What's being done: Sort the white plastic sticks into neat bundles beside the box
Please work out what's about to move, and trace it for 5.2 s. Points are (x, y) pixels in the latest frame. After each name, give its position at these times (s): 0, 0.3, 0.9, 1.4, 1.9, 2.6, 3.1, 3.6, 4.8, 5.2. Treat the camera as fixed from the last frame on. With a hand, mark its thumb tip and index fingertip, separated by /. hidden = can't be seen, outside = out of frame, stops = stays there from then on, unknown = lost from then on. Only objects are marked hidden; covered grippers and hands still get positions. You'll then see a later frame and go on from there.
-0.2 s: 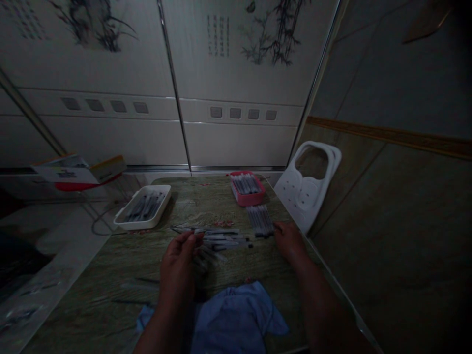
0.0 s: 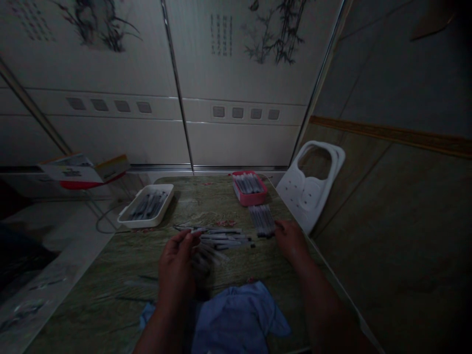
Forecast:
translucent white pen barrel: hidden hidden hidden hidden (188, 228) (189, 237) (189, 239) (195, 239) (184, 238) (195, 240)
left hand: (191, 234)/(190, 232) (180, 235)/(176, 232) (187, 235)/(183, 231) (220, 249)/(220, 241) (193, 235)/(190, 232) (193, 236)/(188, 230) (194, 237)/(189, 232) (199, 238)/(196, 234) (189, 238)/(186, 239) (199, 240)/(197, 241)
right hand: (278, 228)/(274, 223) (248, 242)/(245, 238) (240, 249)/(239, 249) (242, 239)/(239, 240) (249, 249)/(248, 247) (241, 255)/(240, 257) (241, 258)/(243, 258) (241, 256)/(243, 257) (240, 255)/(242, 257) (244, 248)/(246, 246)

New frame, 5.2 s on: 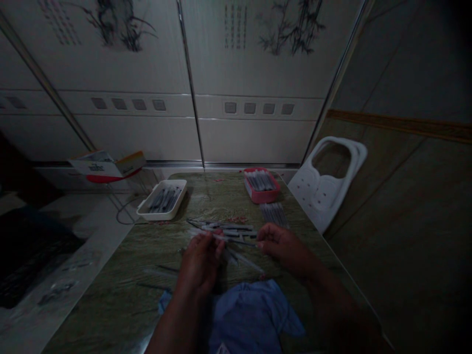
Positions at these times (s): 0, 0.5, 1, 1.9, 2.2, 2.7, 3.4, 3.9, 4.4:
translucent white pen barrel: (209, 234) (230, 240) (231, 238) (218, 238) (219, 238) (226, 237) (233, 239) stops
small black pen tip: hidden hidden hidden (275, 232) (271, 234) (261, 237) (253, 238) stops
left hand: (212, 234)/(210, 235) (231, 242)/(227, 241) (230, 242)/(227, 239) (220, 239)/(219, 236) (222, 238)/(219, 235) (226, 239)/(225, 236) (230, 240)/(227, 238) stops
right hand: (258, 245)/(259, 243) (256, 240)/(256, 238) (262, 235)/(262, 234) (283, 240)/(278, 239) (294, 260)/(295, 258) (262, 244)/(261, 243) (255, 244)/(256, 243) stops

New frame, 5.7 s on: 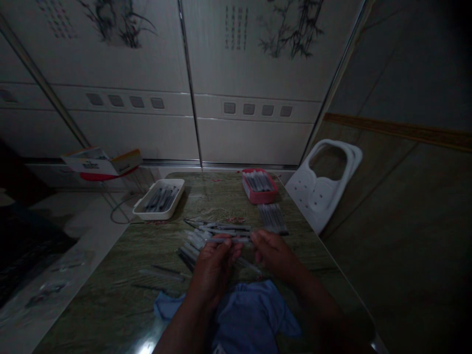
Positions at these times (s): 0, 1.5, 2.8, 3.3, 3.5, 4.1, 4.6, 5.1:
translucent white pen barrel: (232, 240) (230, 241) (245, 234) (244, 234) (244, 234) (237, 235) (231, 235) (226, 244)
left hand: (231, 242)/(227, 238) (230, 239)/(229, 238) (197, 246)/(194, 240) (199, 246)/(193, 243) (196, 239)/(189, 235) (203, 236)/(202, 234) (206, 236)/(208, 236) (210, 237)/(213, 234)
right hand: (254, 233)/(254, 250) (252, 234)/(254, 250) (263, 228)/(264, 237) (262, 227)/(263, 237) (262, 227)/(264, 238) (257, 231)/(258, 237) (254, 233)/(257, 239) (241, 252)/(236, 248)

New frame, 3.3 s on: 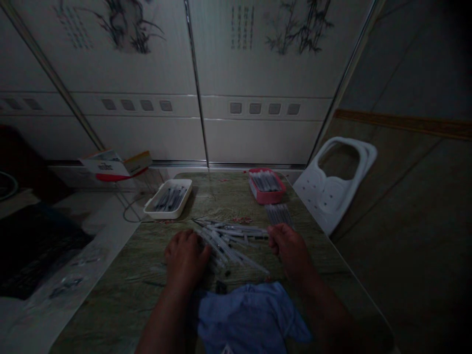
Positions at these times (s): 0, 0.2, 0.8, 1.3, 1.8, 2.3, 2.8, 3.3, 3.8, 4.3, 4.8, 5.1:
translucent white pen barrel: (252, 234) (252, 234) (245, 235) (239, 235) (233, 243) (235, 245) (236, 243) (238, 243) (274, 212) (286, 217) stops
left hand: (206, 245)/(201, 242) (204, 238)/(197, 233) (210, 235)/(210, 233) (214, 235)/(216, 235) (218, 236)/(221, 233) (223, 234)/(223, 230) (225, 233)/(226, 229) (217, 232)/(216, 225) (215, 228)/(211, 223) (212, 229)/(211, 227) (212, 229)/(211, 227) (206, 229)/(205, 227)
right hand: (270, 227)/(271, 237) (270, 227)/(272, 238) (265, 231)/(266, 237) (262, 233)/(265, 239) (249, 252)/(244, 248) (249, 254)/(242, 252) (249, 255)/(241, 254) (252, 250)/(250, 258) (281, 227)/(279, 231) (288, 225)/(289, 228) (293, 228)/(290, 228) (293, 228)/(289, 228)

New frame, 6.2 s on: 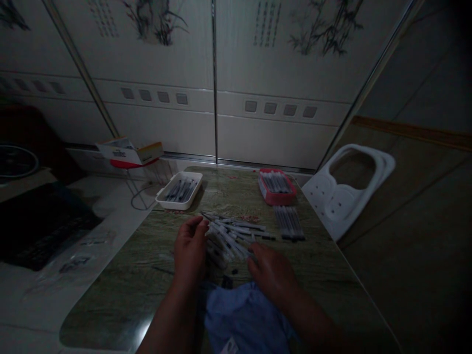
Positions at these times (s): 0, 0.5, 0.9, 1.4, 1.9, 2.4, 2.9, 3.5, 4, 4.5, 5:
translucent white pen barrel: hidden hidden (224, 227) (217, 214) (204, 212) (205, 213) (201, 220) (213, 223) (218, 228) (236, 238) (228, 231)
thin pen refill: hidden hidden (242, 237) (251, 241) (247, 241) (249, 242) (248, 240) (249, 242) (251, 243) (250, 245) hidden
left hand: (207, 222)/(202, 219) (218, 225)/(214, 220) (226, 226)/(227, 225) (206, 220)/(212, 216) (213, 223)/(204, 213) (215, 225)/(212, 219) (214, 227)/(211, 225) (225, 229)/(221, 228) (229, 231)/(225, 231) (240, 239)/(238, 236) (232, 236)/(231, 231)
right hand: (253, 260)/(249, 255) (257, 249)/(253, 246) (256, 249)/(252, 242) (270, 262)/(267, 262) (265, 264)/(263, 263) (268, 262)/(267, 264) (265, 262)/(265, 265) (266, 259)/(266, 263) (267, 258)/(267, 261) (258, 250)/(258, 248) (259, 245)/(260, 249)

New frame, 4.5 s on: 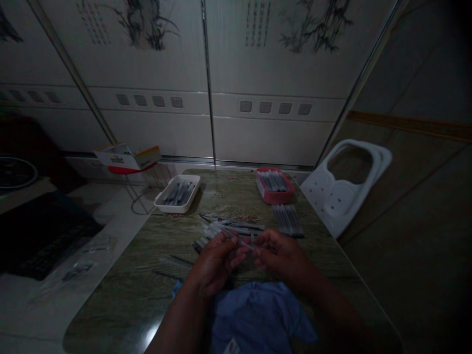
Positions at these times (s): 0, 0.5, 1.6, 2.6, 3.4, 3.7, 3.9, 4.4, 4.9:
translucent white pen barrel: (235, 239) (227, 232) (232, 235) (233, 236) stops
right hand: (256, 250)/(256, 248) (257, 244)/(258, 248) (250, 248)/(249, 244) (250, 246)/(249, 245) (255, 236)/(252, 250) (254, 237)/(254, 251) (251, 241)/(251, 250) (253, 240)/(253, 254) (256, 237)/(255, 251)

